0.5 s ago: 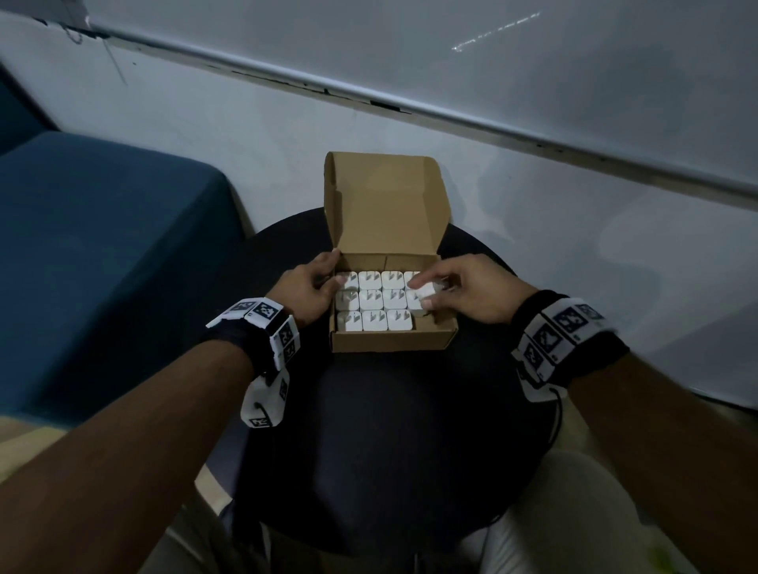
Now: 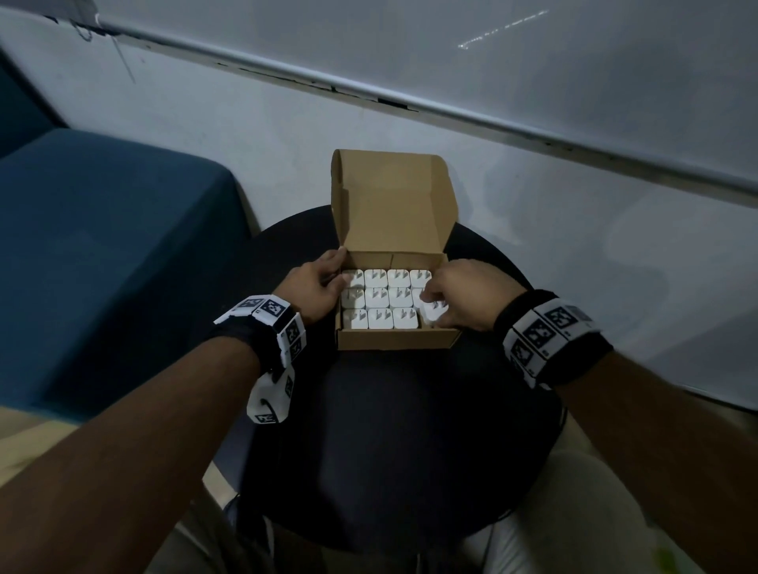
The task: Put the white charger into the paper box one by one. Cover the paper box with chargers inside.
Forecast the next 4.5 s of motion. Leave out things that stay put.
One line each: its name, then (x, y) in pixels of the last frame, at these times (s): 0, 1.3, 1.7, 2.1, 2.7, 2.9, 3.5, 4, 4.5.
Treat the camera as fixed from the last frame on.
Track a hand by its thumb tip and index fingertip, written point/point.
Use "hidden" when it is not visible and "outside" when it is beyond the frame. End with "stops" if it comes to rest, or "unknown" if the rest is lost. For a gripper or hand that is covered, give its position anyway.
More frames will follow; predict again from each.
brown cardboard storage box: (396, 282) (394, 270) (396, 282) (395, 282) (395, 283) (395, 283) (394, 277) (401, 278) (403, 304)
left hand: (350, 272)/(346, 244) (346, 272)/(345, 245) (347, 270)/(349, 252) (353, 272)/(357, 273) (356, 284)/(359, 280) (364, 284)/(365, 279) (348, 196)/(340, 204) (355, 263)/(355, 224) (351, 384)/(346, 257)
right hand: (431, 323)/(425, 296) (347, 313)/(350, 316) (394, 246)/(389, 245) (424, 289)/(423, 287) (424, 287)/(422, 282) (422, 290)/(420, 283) (454, 194)/(448, 213) (467, 233)/(466, 204) (477, 343)/(447, 268)

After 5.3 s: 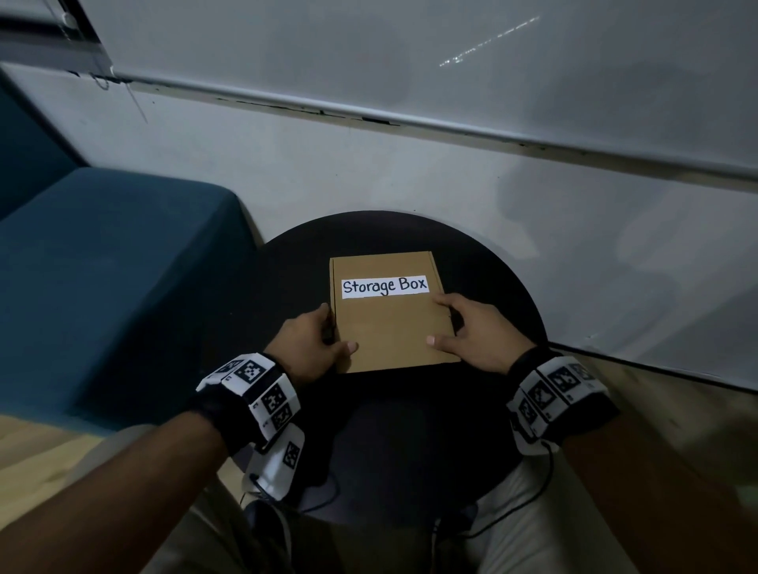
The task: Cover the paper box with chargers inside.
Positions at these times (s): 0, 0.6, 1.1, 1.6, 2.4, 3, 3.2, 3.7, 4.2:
left hand: (356, 344)/(342, 315) (351, 362)/(337, 313) (358, 367)/(341, 310) (349, 373)/(337, 311) (342, 387)/(346, 306) (344, 347)/(333, 359) (345, 353)/(334, 342) (345, 358)/(328, 337) (339, 355)/(342, 294)
right hand: (427, 338)/(434, 292) (424, 340)/(436, 300) (422, 336)/(437, 303) (425, 340)/(454, 296) (424, 346)/(432, 298) (424, 346)/(433, 297) (425, 346)/(435, 297) (431, 353)/(434, 300) (442, 346)/(432, 304)

